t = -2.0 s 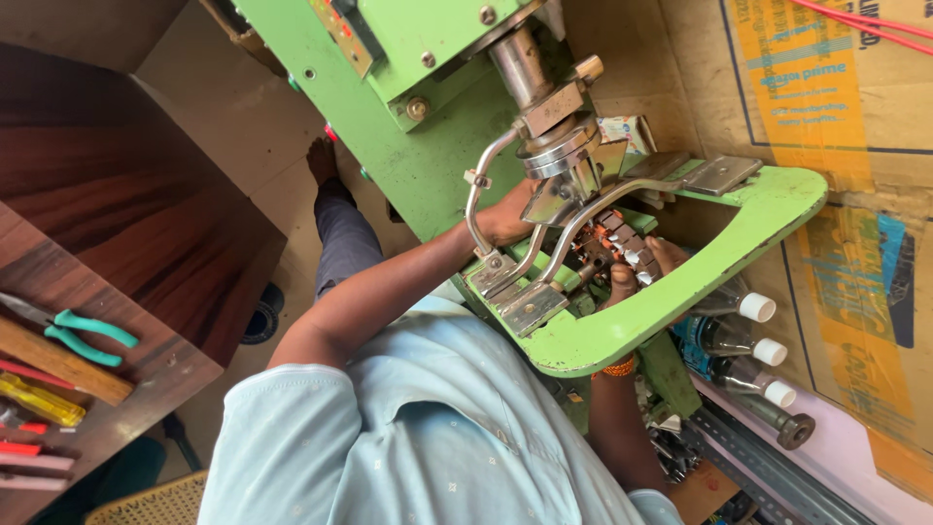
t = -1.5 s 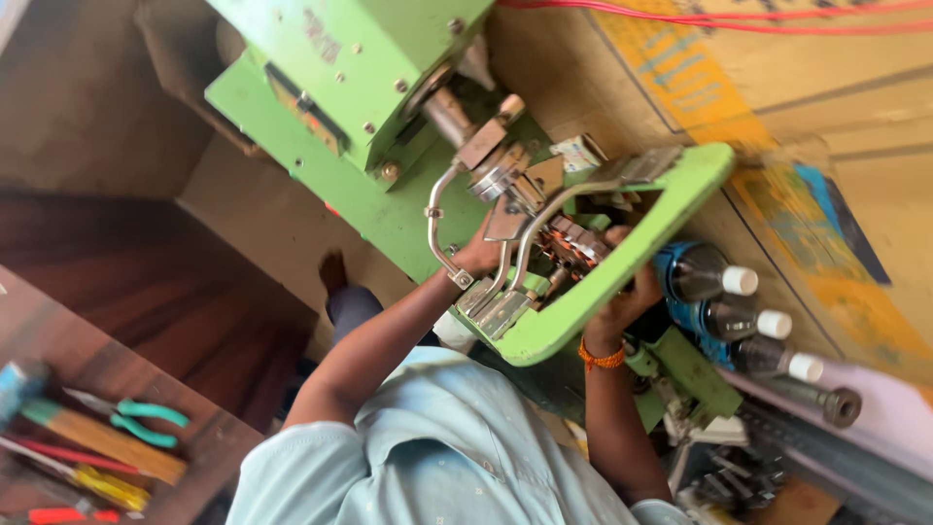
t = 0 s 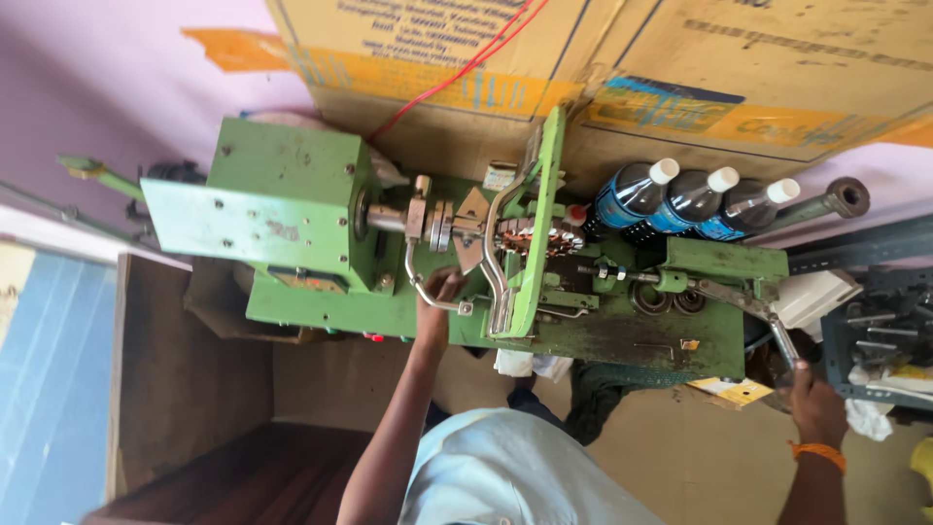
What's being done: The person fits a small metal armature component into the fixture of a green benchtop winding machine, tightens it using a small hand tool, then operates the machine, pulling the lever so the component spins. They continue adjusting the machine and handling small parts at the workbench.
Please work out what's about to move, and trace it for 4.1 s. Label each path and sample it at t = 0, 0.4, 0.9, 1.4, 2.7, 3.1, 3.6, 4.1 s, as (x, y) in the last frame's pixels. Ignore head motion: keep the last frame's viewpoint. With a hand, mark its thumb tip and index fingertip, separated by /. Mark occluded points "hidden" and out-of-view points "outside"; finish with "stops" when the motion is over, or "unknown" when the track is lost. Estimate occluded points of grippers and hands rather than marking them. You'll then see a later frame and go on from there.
copper-wound metal armature: (534, 236) (534, 236) (534, 236) (534, 225) (528, 228) (535, 218) (531, 219) (525, 223)
steel lever handle: (784, 346) (772, 361) (756, 360) stops
left hand: (455, 275)/(457, 266) (405, 299)/(410, 295) (405, 290)/(422, 284) (424, 191)/(432, 170) (494, 311)/(495, 305) (498, 323)/(493, 286) (345, 291)/(286, 289) (360, 299)/(292, 302)
right hand: (795, 348)/(798, 372) (798, 365)/(765, 389) (793, 368)/(770, 377) (514, 231)/(516, 199) (523, 229)/(513, 213) (509, 227)/(517, 209) (506, 228)/(511, 210) (504, 229)/(507, 216)

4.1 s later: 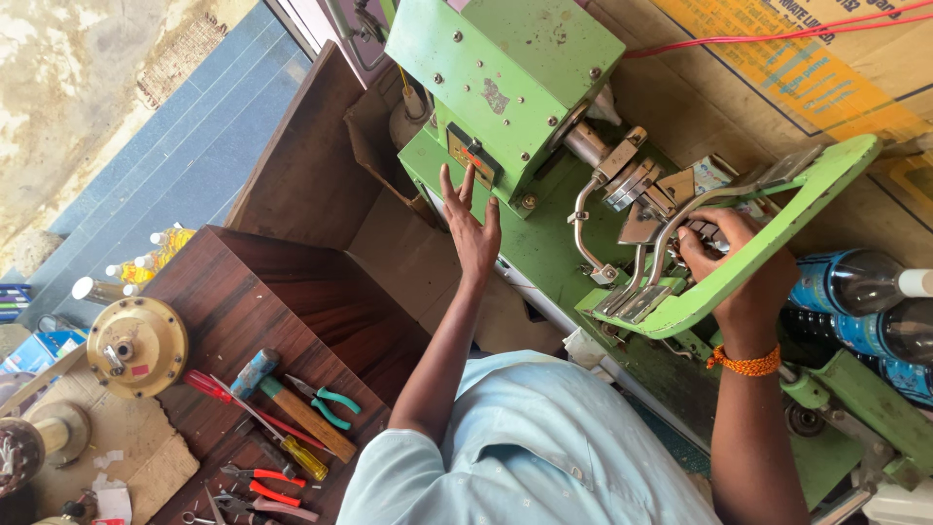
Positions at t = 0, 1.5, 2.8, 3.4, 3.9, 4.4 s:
copper-wound metal armature: (706, 238) (701, 234) hidden (731, 265) stops
left hand: (494, 203)/(442, 167) (420, 198)/(378, 191) (462, 293)/(475, 297) (514, 329)/(511, 322) (491, 338)/(494, 328) (478, 349)/(489, 327)
right hand: (683, 229)/(697, 219) (681, 229)/(694, 220) (699, 234)/(702, 222) (764, 243)/(738, 229) (760, 248)/(732, 237) outside

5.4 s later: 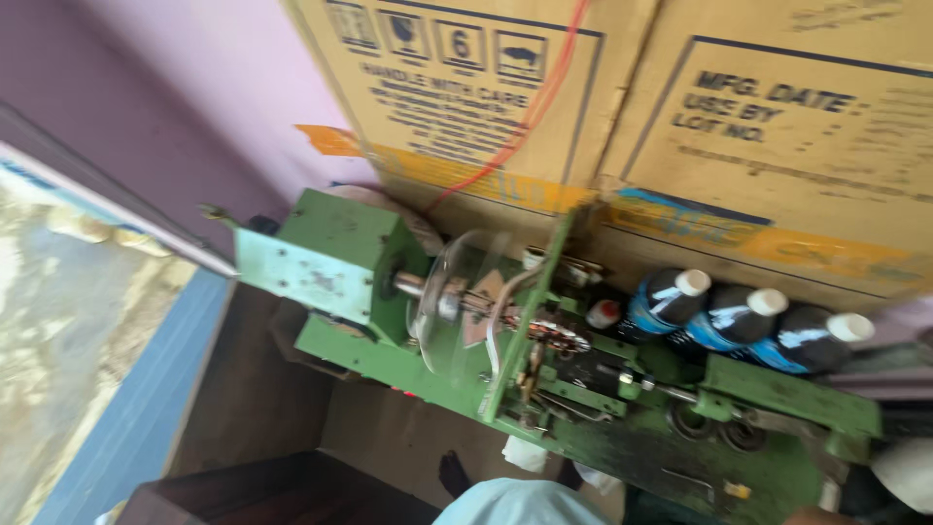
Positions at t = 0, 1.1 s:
left hand: (420, 461)/(424, 438) (421, 491)/(426, 471)
right hand: (454, 309)/(436, 302) outside

